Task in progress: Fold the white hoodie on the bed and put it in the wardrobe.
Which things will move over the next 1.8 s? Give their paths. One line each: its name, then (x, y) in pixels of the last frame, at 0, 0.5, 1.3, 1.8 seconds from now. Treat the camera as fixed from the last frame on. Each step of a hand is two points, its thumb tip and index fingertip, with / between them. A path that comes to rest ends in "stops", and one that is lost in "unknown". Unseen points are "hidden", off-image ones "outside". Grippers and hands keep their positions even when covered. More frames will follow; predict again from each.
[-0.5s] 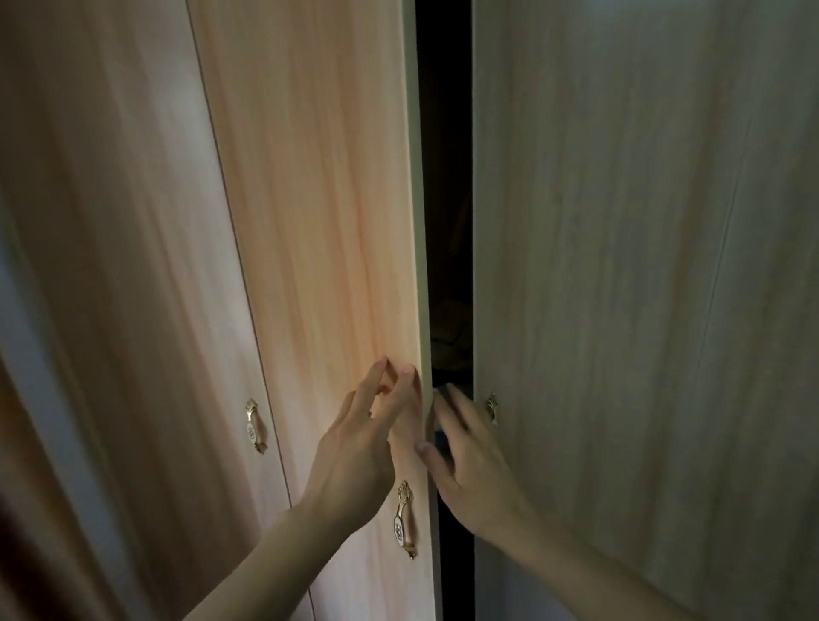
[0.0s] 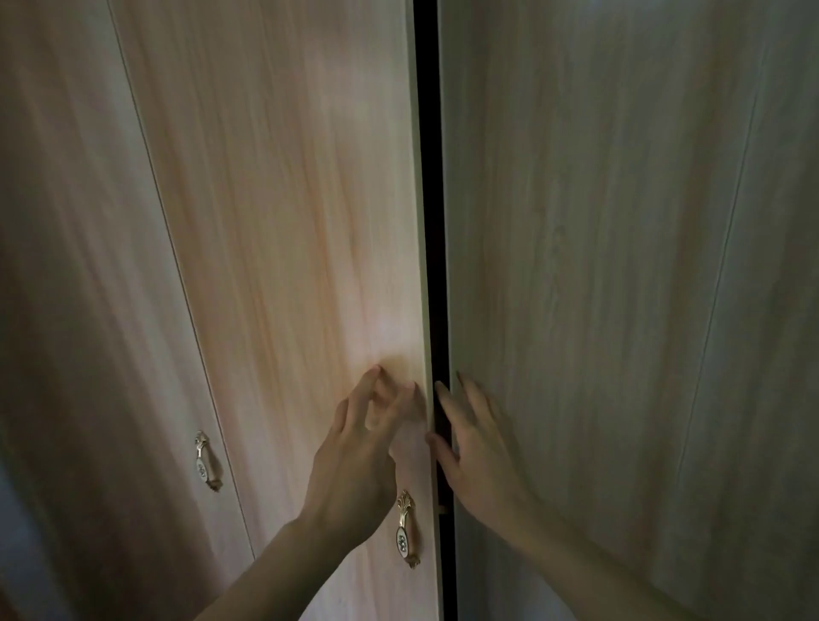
light wood wardrobe door with metal handle: (307, 307) (301, 267) stops
left hand: (381, 458)/(412, 386) (398, 429)/(419, 364) (416, 387)/(421, 347) (407, 392)/(426, 346)
right hand: (427, 427)/(435, 378) (437, 401)/(481, 344) (444, 380)/(481, 318) (443, 379)/(480, 313)

